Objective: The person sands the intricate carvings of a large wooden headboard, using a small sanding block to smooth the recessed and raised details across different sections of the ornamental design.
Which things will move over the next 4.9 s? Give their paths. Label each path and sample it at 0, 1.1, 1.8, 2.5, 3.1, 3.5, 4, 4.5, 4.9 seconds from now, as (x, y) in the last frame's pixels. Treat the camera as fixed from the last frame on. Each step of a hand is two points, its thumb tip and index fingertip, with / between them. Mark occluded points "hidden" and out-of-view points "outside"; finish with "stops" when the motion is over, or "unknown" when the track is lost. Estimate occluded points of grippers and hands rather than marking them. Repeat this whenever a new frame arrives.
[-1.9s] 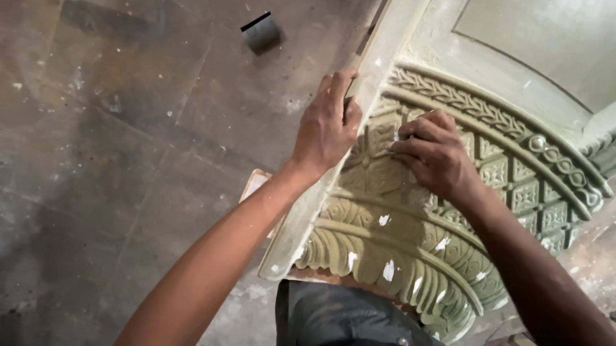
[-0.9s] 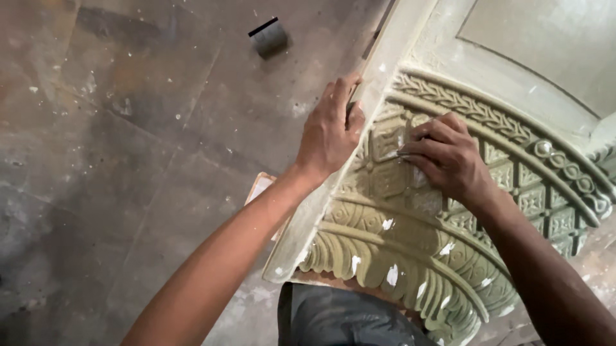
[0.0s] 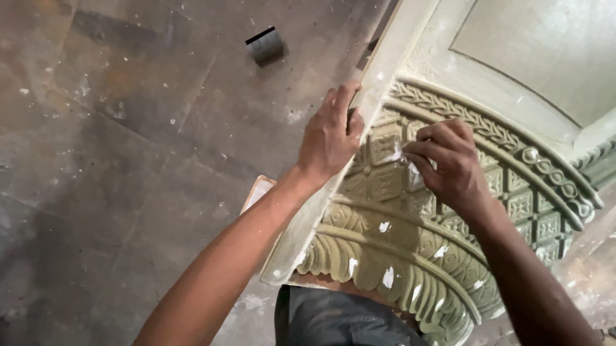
small folded black sandpaper: (406, 157) (404, 150) (396, 164) (412, 142) (404, 145) (414, 139) (413, 148) (407, 151) (413, 152)
right hand: (404, 158)/(403, 153) (397, 152)/(400, 146) (388, 154)/(393, 152) (402, 136)/(410, 135) (401, 135)/(408, 139) (396, 135)/(404, 140) (401, 142)/(409, 144) stops

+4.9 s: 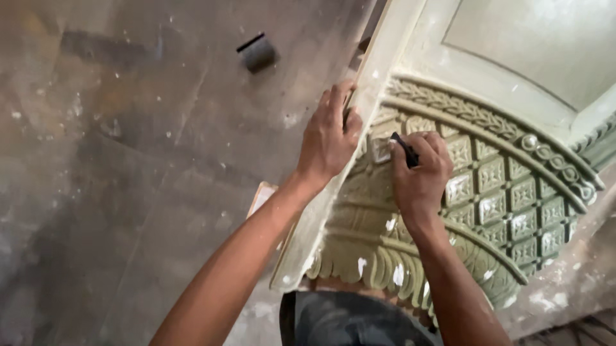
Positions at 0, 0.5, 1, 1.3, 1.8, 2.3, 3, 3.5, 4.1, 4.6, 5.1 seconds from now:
small folded black sandpaper: (405, 150) (402, 151) (402, 151) (398, 153) (400, 152) (390, 159) (395, 149) (401, 148) (404, 143) (390, 145) (377, 149)
right hand: (395, 145)/(403, 143) (394, 149)/(399, 146) (390, 145)/(397, 143) (388, 148)/(400, 149) (387, 148)/(400, 150) (382, 150)/(392, 153) (385, 147)/(394, 145) (389, 145)/(394, 143) (393, 142)/(402, 142) (381, 143)/(387, 134) (373, 150)/(374, 140)

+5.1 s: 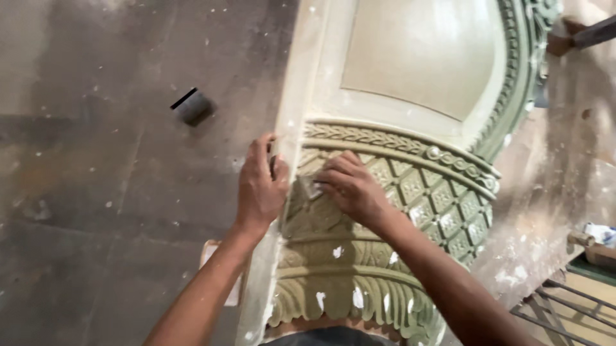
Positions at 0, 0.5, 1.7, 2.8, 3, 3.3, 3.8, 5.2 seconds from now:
small folded black sandpaper: (320, 184) (325, 176) (316, 191) (316, 200) (312, 202) (310, 203) (314, 200) (352, 198)
left hand: (281, 158)/(272, 134) (284, 153)/(279, 133) (285, 150)/(278, 132) (277, 193)/(267, 171) (277, 193)/(269, 172) (276, 193)/(268, 172) (276, 192)/(268, 172) (281, 200)/(265, 167)
right hand: (317, 185)/(315, 176) (318, 179)/(320, 171) (308, 189)/(314, 187) (305, 196)/(313, 197) (305, 198)/(314, 198) (304, 197)/(311, 198) (305, 194)/(312, 196) (343, 195)/(350, 192)

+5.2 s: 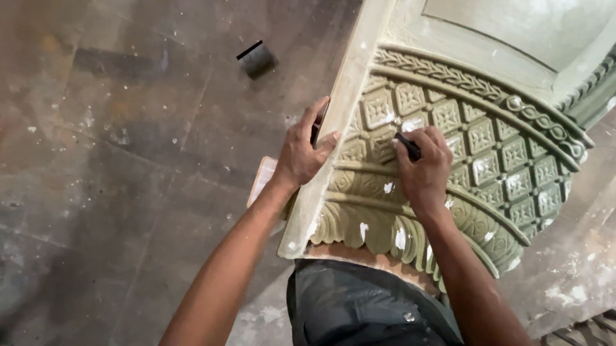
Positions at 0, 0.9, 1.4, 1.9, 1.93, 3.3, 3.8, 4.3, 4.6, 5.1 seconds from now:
small folded black sandpaper: (408, 147) (401, 149) (404, 143) (399, 163) (401, 161) (394, 162) (407, 154) (387, 156) (375, 166) (374, 153)
left hand: (337, 134)/(327, 98) (335, 129)/(320, 94) (336, 123)/(322, 92) (336, 121)/(321, 88) (336, 120)/(321, 87) (339, 118)/(323, 86) (339, 118)/(323, 86) (337, 117)/(321, 87) (330, 124)/(312, 91) (330, 125)/(315, 97)
right hand: (398, 143)/(407, 141) (394, 144)/(399, 141) (394, 139)/(402, 136) (388, 154)/(396, 152) (389, 155)/(397, 152) (388, 154)/(394, 151) (396, 149)/(402, 148) (378, 149)/(383, 146) (368, 153)/(371, 149) (370, 151)/(373, 147)

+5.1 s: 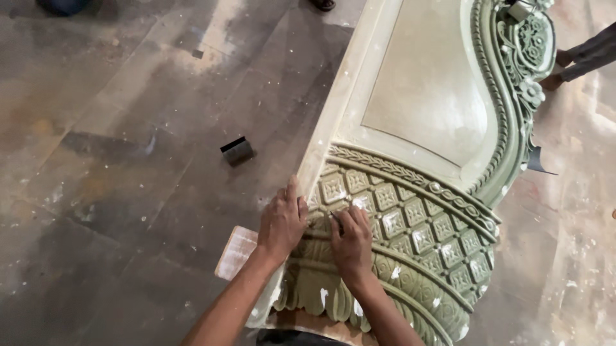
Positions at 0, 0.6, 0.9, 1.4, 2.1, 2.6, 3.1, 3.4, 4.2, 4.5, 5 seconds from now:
small folded black sandpaper: (338, 223) (361, 216) (358, 207) (348, 204) (353, 199) (344, 201) (361, 205) (352, 207) (355, 205) (354, 216) (355, 213)
left hand: (302, 200)/(290, 178) (307, 204)/(306, 174) (309, 201)/(310, 171) (312, 200)/(312, 170) (312, 198)/(312, 169) (314, 193)/(312, 166) stops
right hand: (334, 221)/(337, 218) (347, 218)/(354, 217) (349, 205)/(355, 199) (339, 202)/(345, 200) (343, 198)/(348, 196) (336, 198)/(343, 200) (352, 201)/(358, 200) (343, 203)/(349, 201) (349, 201)/(354, 200) (347, 210)/(352, 206) (345, 208)/(348, 204)

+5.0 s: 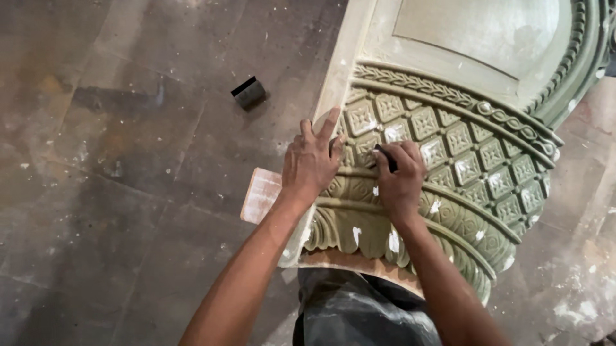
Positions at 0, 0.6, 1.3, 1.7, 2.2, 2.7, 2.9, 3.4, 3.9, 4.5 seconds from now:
small folded black sandpaper: (387, 158) (383, 158) (376, 169) (398, 161) (382, 157) (385, 155) (386, 159) (380, 156) (381, 158) (385, 157)
right hand: (376, 153)/(379, 148) (374, 154)/(379, 154) (371, 162)/(376, 163) (383, 160)/(387, 157) (377, 154)/(379, 147) stops

